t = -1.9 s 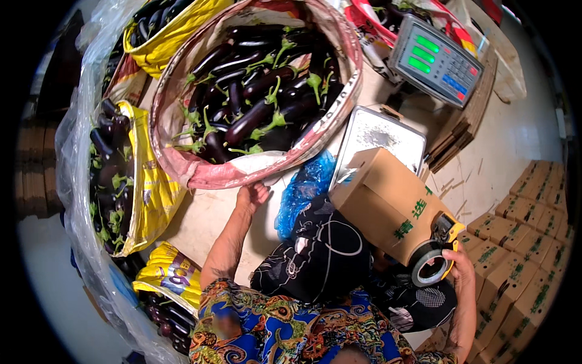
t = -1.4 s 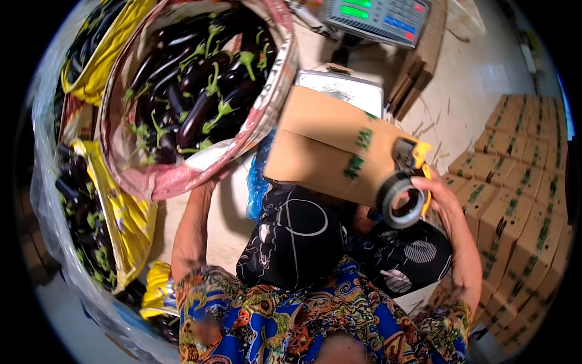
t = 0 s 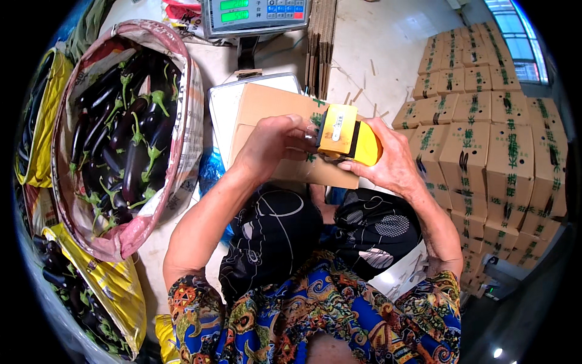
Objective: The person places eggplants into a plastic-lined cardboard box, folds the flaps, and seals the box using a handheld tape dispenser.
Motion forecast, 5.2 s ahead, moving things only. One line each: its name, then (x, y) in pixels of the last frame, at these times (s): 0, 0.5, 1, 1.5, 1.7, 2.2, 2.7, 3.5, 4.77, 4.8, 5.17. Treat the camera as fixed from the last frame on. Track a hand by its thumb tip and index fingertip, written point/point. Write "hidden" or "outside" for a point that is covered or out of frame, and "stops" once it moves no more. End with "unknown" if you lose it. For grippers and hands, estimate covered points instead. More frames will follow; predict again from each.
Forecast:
yellow tape dispenser: (347, 137) (328, 126) (301, 122) (299, 126) (298, 124) (281, 120) (295, 130) (282, 125) (356, 160) (355, 160) (345, 171)
left hand: (308, 116)/(314, 132) (219, 111)/(223, 116) (221, 124)/(223, 133) (224, 125)/(227, 134) (228, 127)/(230, 136) (239, 128)/(235, 136) (233, 110)/(231, 110) (265, 90)/(252, 75) (234, 84)/(223, 73) (232, 84)/(221, 73) (232, 83)/(217, 74)
right hand: (345, 165)/(359, 127) (338, 155)/(355, 119) (324, 147)/(338, 110) (318, 146)/(331, 111) (320, 145)/(329, 110) (304, 138)/(313, 106) (316, 146)/(314, 111) (310, 142)/(307, 111) (342, 175)/(353, 153) (340, 174)/(352, 153) (344, 183)/(352, 168)

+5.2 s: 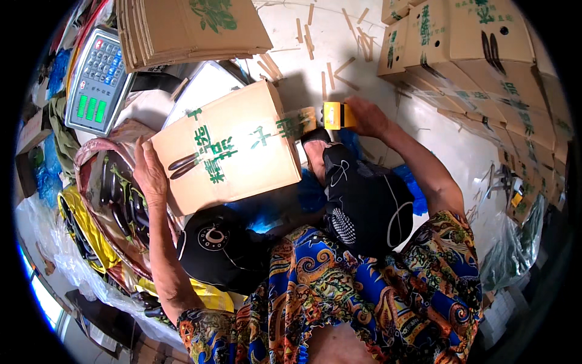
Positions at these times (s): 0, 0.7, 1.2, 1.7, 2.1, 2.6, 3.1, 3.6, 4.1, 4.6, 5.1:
packed cardboard box with green print: (226, 147) (229, 144) (225, 148) (228, 143) (235, 145) (313, 48) (326, 7) outside outside outside outside
yellow tape dispenser: (335, 116) (344, 109) (345, 119) (360, 134) stops
left hand: (147, 144)/(142, 137) (152, 140)/(151, 133) (142, 147)/(162, 131) (155, 129)/(179, 113) (180, 86)/(209, 76) (213, 10)/(246, 14) (282, 29)/(267, 9) outside outside outside outside
right hand: (347, 125)/(347, 105) (312, 118)/(311, 109) (348, 133)/(350, 118) (284, 84)/(270, 77) (303, 78)/(287, 74) (411, 14)/(382, 4) (337, 58)/(342, 28) (368, 10)/outside (369, 11)/outside (347, 106)/(355, 87) (350, 102)/(362, 85)

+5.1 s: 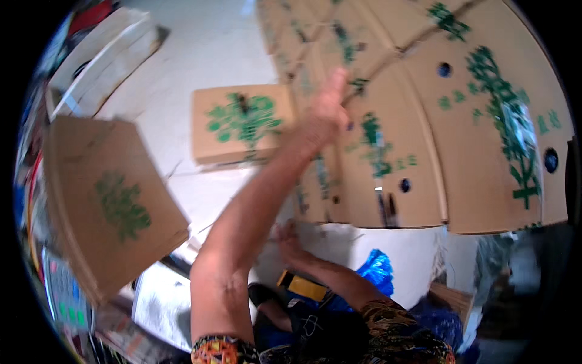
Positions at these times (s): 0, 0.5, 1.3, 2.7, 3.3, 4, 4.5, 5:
folding cardboard box: hidden (106, 208) (136, 282) outside outside outside outside outside
left hand: (335, 110)/(342, 77) (96, 250)/(80, 229) (132, 321)/(108, 299) outside/(97, 356) outside outside outside (124, 345)/(110, 324)
right hand: (281, 242)/(287, 222) (282, 241)/(280, 230) (196, 260)/(136, 243) outside (142, 357)/(146, 343) outside (198, 360)/(170, 362) outside/(199, 350)

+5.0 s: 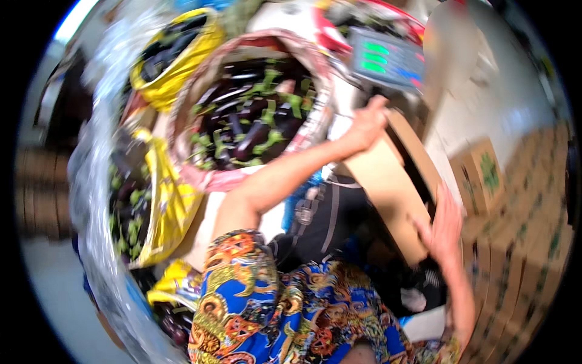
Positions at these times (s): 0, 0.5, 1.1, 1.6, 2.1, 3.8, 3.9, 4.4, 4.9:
yellow tape dispenser: hidden hidden hidden hidden hidden (423, 239) (448, 232) (482, 201) (504, 235)
folding cardboard box: (398, 182) (404, 191) (406, 186) (406, 178) (407, 183) (375, 164) (381, 169) (412, 180) (430, 181)
blue plastic bag: hidden hidden hidden hidden hidden (428, 229) (458, 220) (489, 181) (505, 211)
left hand: (393, 116)/(390, 102) (389, 128)/(399, 122) (403, 127)/(397, 124) (386, 117)/(381, 109) (397, 119)/(387, 112) (362, 93)/(361, 94) (362, 95)/(360, 95) (396, 127)/(407, 113) (464, 187)/(463, 182)
right hand: (419, 213)/(445, 184) (412, 221)/(440, 189) (412, 211)/(432, 185) (417, 171)/(438, 151) (380, 165)/(403, 136) (418, 248)/(427, 246) (444, 241)/(450, 235) (480, 218)/(491, 204) (504, 250)/(513, 242)

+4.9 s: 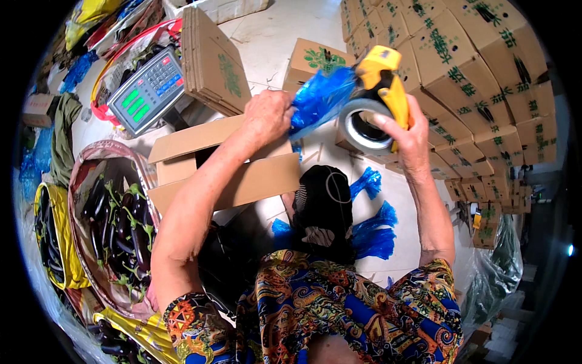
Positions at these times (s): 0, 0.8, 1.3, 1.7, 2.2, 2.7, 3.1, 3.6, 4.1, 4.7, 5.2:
yellow tape dispenser: (375, 100) (409, 112) (427, 111) (364, 83) (302, 106) (313, 94) (301, 99) (233, 128) (236, 134) (226, 140) (217, 146)
blue plastic bag: (319, 98) (328, 131) (292, 119) stops
left hand: (291, 109)/(288, 106) (326, 122)/(325, 122) (337, 123)/(338, 124) (204, 138)/(196, 116) (183, 144)/(169, 127) (170, 141)/(164, 130) (168, 145)/(166, 138) (172, 143)/(170, 136) (172, 139)/(179, 136) (181, 149)/(186, 154) (125, 190)/(128, 197)
right hand: (382, 116)/(389, 97) (422, 121)/(417, 107) (435, 114)/(438, 106) (372, 91)/(372, 76) (308, 110)/(309, 101) (319, 98)/(319, 87) (309, 110)/(310, 91) (246, 159)/(245, 116) (254, 163)/(247, 118) (246, 168)/(231, 120) (240, 172)/(234, 124)

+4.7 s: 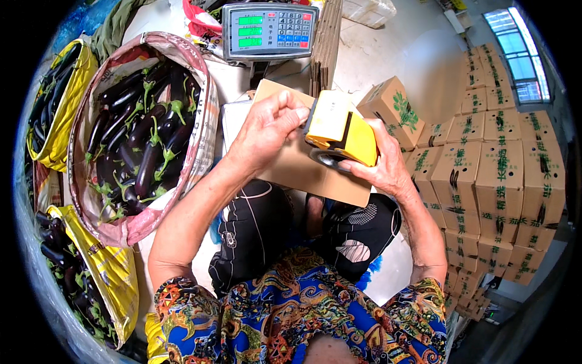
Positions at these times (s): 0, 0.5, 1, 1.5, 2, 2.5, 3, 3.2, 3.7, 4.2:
yellow tape dispenser: (339, 131) (329, 131) (330, 132) (335, 135) (340, 137) (318, 126) (371, 159) (378, 175) (363, 182) (368, 177)
folding cardboard box: (300, 150) (300, 150) (300, 150) (300, 150) (292, 151) (303, 153) (316, 149) (319, 151) stops
left hand: (302, 110)/(300, 118) (184, 102)/(181, 111) (233, 123)/(231, 125) (242, 136)/(239, 141) (254, 108)/(264, 111) (288, 85)/(277, 68) (279, 88)/(261, 70) (275, 86)/(257, 71) (269, 87)/(258, 71) (267, 82)/(253, 69)
right hand: (342, 165)/(354, 119) (339, 167)/(355, 124) (340, 164)/(354, 125) (341, 163)/(354, 126) (346, 162)/(357, 125) (333, 155)/(344, 117) (384, 183)/(393, 160) (386, 196)/(395, 173) (365, 200)/(374, 181) (347, 182)/(346, 173)

